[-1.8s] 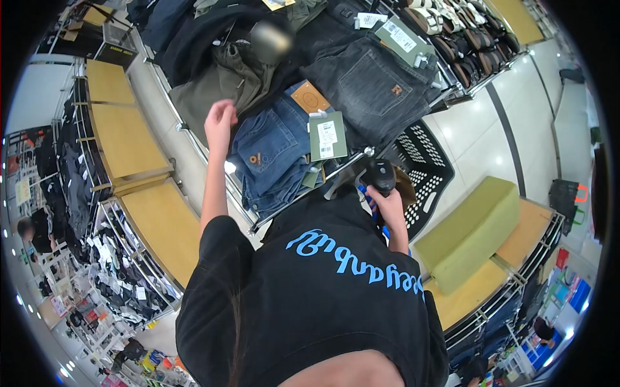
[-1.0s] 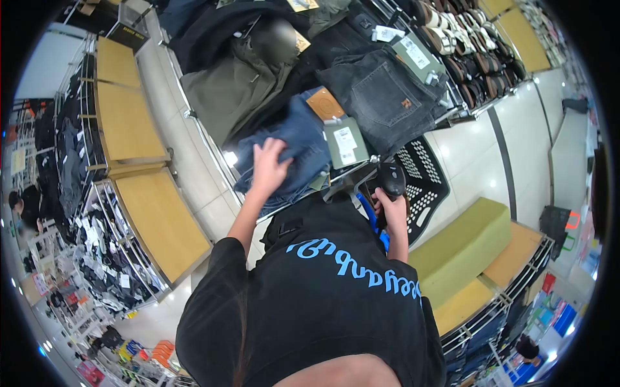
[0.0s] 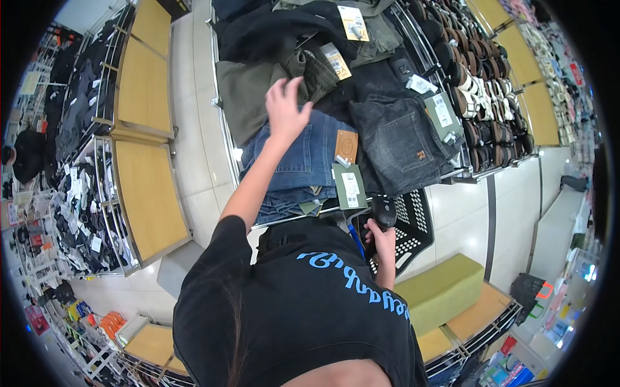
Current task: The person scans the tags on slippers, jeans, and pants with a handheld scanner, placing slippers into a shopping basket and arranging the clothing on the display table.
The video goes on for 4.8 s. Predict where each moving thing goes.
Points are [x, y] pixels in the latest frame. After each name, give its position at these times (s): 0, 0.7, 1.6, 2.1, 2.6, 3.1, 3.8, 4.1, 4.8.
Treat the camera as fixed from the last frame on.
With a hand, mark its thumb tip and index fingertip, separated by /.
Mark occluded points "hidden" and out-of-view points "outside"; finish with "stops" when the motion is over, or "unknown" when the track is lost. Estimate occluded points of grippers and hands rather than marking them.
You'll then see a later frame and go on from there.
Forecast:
black handheld barcode scanner: [384, 212] [391, 215] [384, 209] [386, 209] [385, 208] [385, 210] [390, 282] [389, 288] [390, 293]
olive green pants: [266, 85] [269, 82] [276, 83] [266, 70] [274, 71] [272, 85] [280, 80] stops
black shopping basket cart with blue handle: [405, 227] [405, 227] [405, 227] [405, 227] [405, 227] [405, 227] [409, 232] [409, 232] [422, 246]
left hand: [309, 103]/[300, 80] [277, 65]/[281, 65] [322, 107]/[329, 83] [238, 54]/[249, 54] [267, 47]/[277, 51] [324, 107]/[318, 76] [394, 267]/[401, 263] [371, 272]/[366, 265] [381, 307]/[372, 295]
right hand: [369, 220]/[368, 223] [377, 223]/[375, 225] [371, 219]/[370, 220] [372, 219]/[371, 221] [373, 219]/[371, 221] [372, 220]/[369, 224] [382, 291]/[391, 286] [381, 289]/[394, 287] [386, 303]/[398, 299]

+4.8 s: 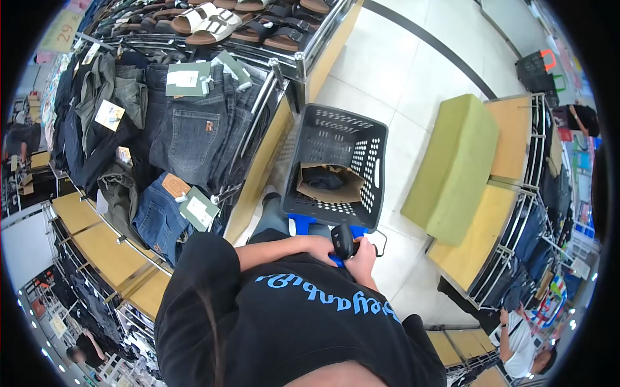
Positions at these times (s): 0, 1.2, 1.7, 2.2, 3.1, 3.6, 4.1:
black handheld barcode scanner: [343, 242] [402, 117] [422, 52] [428, 16] outside outside outside
black shopping basket cart with blue handle: [337, 166] [392, 81] [400, 24] outside outside outside outside
left hand: [336, 268]/[326, 258] [391, 132]/[375, 125] [416, 65]/[401, 63] [429, 23]/[415, 23] outside outside outside
right hand: [349, 253]/[357, 241] [400, 123]/[411, 119] [423, 61]/[430, 58] [428, 23]/[436, 21] outside outside outside

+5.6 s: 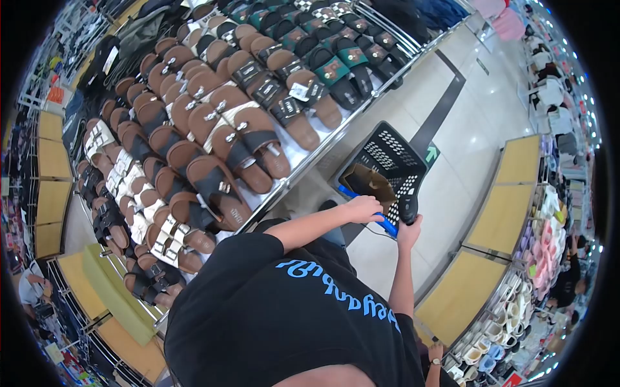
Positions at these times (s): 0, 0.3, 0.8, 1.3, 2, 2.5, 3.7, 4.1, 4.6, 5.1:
black handheld barcode scanner: [408, 208] [427, 176] [441, 138] [438, 111] [438, 107] [435, 109] [438, 105] [428, 80] [403, 25] [406, 18]
black shopping basket cart with blue handle: [384, 169] [425, 127] [441, 87] [431, 58] [436, 46] [439, 49] stops
pair of black bear slippers: [389, 60] [389, 60] [389, 60] [389, 60] [389, 60] [376, 49] [383, 19] [352, 48] [365, 62] [377, 36]
left hand: [382, 222]/[377, 214] [410, 187]/[406, 182] [406, 116]/[406, 112] [364, 109]/[358, 108] [403, 65]/[385, 58] [389, 48]/[387, 56] [381, 18]/[379, 12] [353, 41]/[351, 37] [360, 47]/[359, 45] [382, 28]/[370, 23]
right hand: [401, 219]/[411, 217] [424, 187]/[433, 183] [439, 146]/[445, 138] [436, 118]/[442, 113] [438, 113]/[442, 110] [437, 115]/[439, 112] [439, 110]/[441, 106] [431, 85]/[432, 86] [414, 36]/[407, 32] [412, 23]/[404, 21]

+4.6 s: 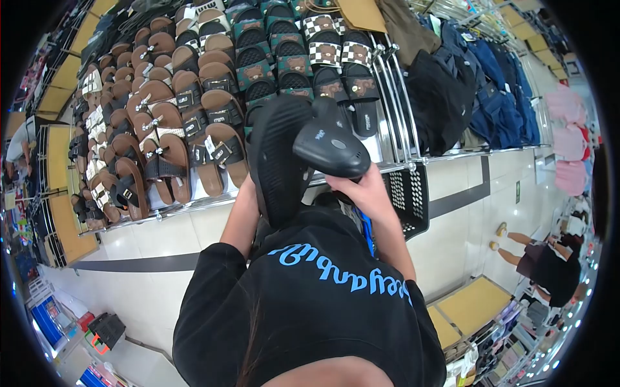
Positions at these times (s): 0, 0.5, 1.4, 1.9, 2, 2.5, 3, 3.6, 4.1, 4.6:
black handheld barcode scanner: [332, 147] [357, 134] [321, 146] [324, 187] [337, 183] [355, 180] [351, 191] [346, 188] [372, 201] [373, 203]
pair of black bear slippers: [281, 155] [289, 141] [288, 125] [294, 130] [296, 130] [297, 130] [285, 135] stops
left hand: [277, 137]/[288, 130] [284, 140]/[291, 116] [300, 152]/[316, 161] [315, 144]/[328, 148] [319, 138]/[334, 151] [329, 129]/[342, 135] [312, 148]/[325, 143] [307, 141]/[311, 152] stops
right hand: [328, 178]/[329, 163] [356, 150]/[348, 138] [318, 164]/[323, 148] [326, 205]/[329, 187] [335, 200]/[341, 182] [345, 194]/[354, 180] [346, 210]/[346, 208] [337, 206]/[340, 204] [365, 216]/[363, 213] [366, 220]/[365, 218]

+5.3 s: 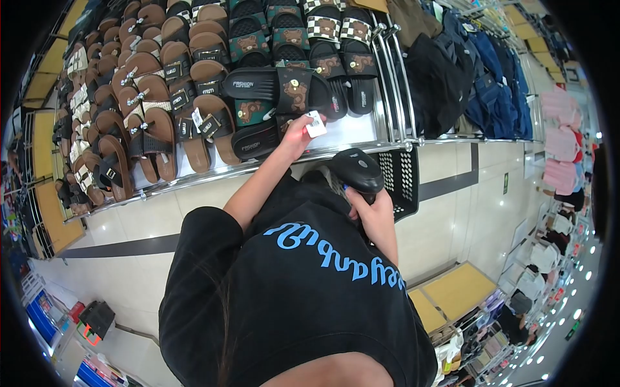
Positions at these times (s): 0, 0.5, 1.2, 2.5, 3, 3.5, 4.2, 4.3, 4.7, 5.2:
black handheld barcode scanner: [356, 172] [368, 171] [345, 155] [389, 173] [390, 259] [373, 242] [393, 234] [397, 231] [386, 251] [375, 60]
pair of black bear slippers: [279, 108] [280, 108] [296, 110] [280, 106] [355, 137] [370, 175] [376, 174] [376, 174] [376, 174] hidden
pair of green bear slippers: [252, 112] [252, 112] [252, 112] [252, 112] [252, 112] [252, 112] [252, 112] [252, 112] [317, 108] [274, 89]
left hand: [311, 119]/[321, 116] [322, 129]/[326, 138] [311, 118]/[310, 115] [277, 90]/[298, 98] [416, 170]/[413, 166] [405, 191]/[399, 186] [457, 189]/[457, 189] [445, 180]/[447, 181] [298, 125]/[310, 104] [260, 107]/[265, 89]
right hand: [348, 192]/[352, 187] [360, 191]/[365, 185] [336, 171]/[339, 169] [370, 182]/[377, 178] [380, 263]/[386, 265] [367, 247]/[371, 246] [389, 241]/[393, 238] [392, 237]/[396, 234] [381, 251]/[381, 255] [388, 70]/[352, 63]

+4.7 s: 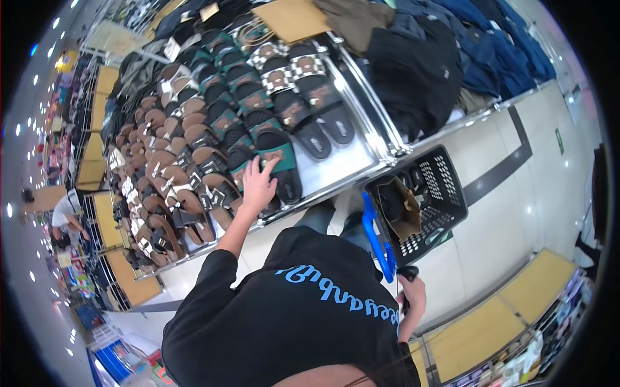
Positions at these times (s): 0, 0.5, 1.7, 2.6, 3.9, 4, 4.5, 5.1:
black handheld barcode scanner: [407, 277] [222, 135] [284, 139] [260, 93] [276, 132] [275, 128] [280, 129] [282, 166]
pair of green bear slippers: [266, 166] [246, 168] [254, 170] [235, 138] [259, 169] [257, 166] [251, 160] [237, 156]
left hand: [274, 180]/[275, 159] [238, 177]/[235, 162] [242, 178]/[223, 171] [200, 143]/[209, 144] [223, 172]/[246, 172] [219, 169]/[242, 169] [232, 167]/[217, 154] [208, 133]/[217, 111]
right hand: [400, 278]/[403, 282] [224, 141]/[219, 143] [280, 140]/[277, 141] [251, 87]/[245, 100] [269, 129]/[264, 139] [266, 124]/[262, 135] [273, 122]/[266, 131] [281, 143]/[273, 149]

